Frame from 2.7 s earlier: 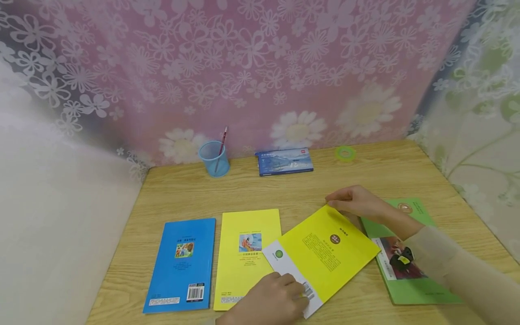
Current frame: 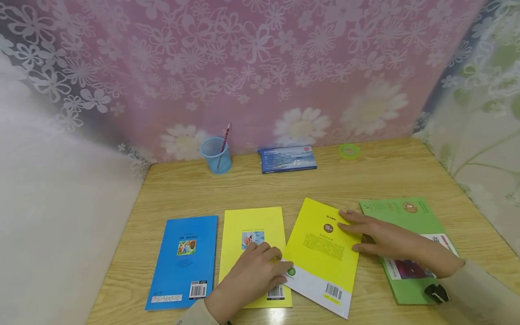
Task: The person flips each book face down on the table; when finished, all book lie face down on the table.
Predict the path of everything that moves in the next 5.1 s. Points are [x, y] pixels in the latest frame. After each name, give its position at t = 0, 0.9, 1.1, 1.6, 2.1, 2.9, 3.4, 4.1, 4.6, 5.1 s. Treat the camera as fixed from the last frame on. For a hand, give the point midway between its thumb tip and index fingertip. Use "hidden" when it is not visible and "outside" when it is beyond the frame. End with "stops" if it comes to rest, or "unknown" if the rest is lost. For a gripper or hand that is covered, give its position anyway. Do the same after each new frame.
yellow book with white bottom band: [322, 255] [327, 257] [329, 257] stops
left hand: [295, 273] [308, 286] [311, 290] [314, 293] [320, 295] [322, 294] [319, 282] [335, 248] [348, 228] [365, 215]
right hand: [349, 237] [340, 235] [337, 234] [337, 233] [335, 231] [335, 231] [350, 243] [375, 271] [409, 272] [464, 285]

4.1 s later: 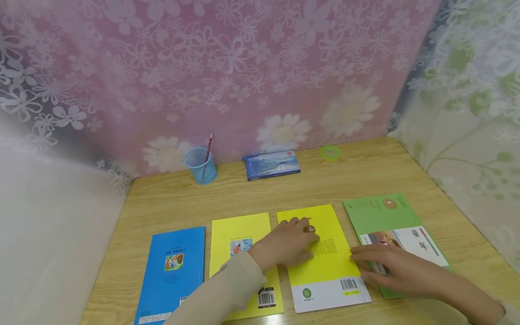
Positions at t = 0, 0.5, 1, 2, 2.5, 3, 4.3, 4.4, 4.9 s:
green book: [396, 243] [396, 243] [396, 243] [399, 244] [399, 242] [403, 230] [384, 238] [383, 241] [378, 245]
left hand: [321, 248] [332, 228] [348, 214] [355, 214] [355, 206] [356, 195] [360, 189] [358, 192] [353, 200]
right hand: [359, 268] [391, 266] [442, 273] [459, 281] unknown

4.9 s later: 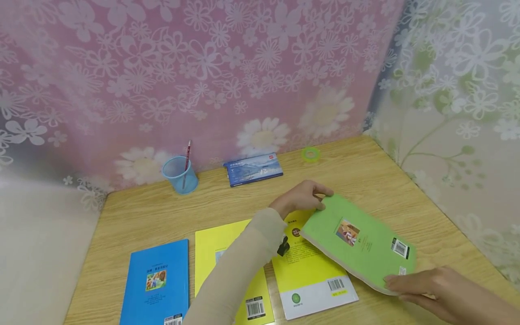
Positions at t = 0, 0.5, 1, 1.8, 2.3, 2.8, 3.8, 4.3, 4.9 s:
green book: [360, 243] [356, 246] [357, 248] [356, 249] [355, 249] [356, 249] [360, 249] [366, 248] [372, 246]
left hand: [334, 200] [340, 205] [343, 205] [326, 217] [321, 252] [325, 249] [327, 238] [331, 234] [338, 229]
right hand: [397, 295] [384, 298] [381, 303] [382, 266] [381, 259] [384, 271] stops

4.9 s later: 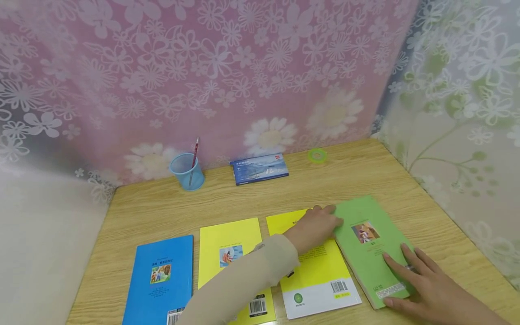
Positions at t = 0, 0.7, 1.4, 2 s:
left hand: [343, 231] [348, 226] [337, 235] [266, 239]
right hand: [390, 276] [390, 276] [390, 273] [378, 246]

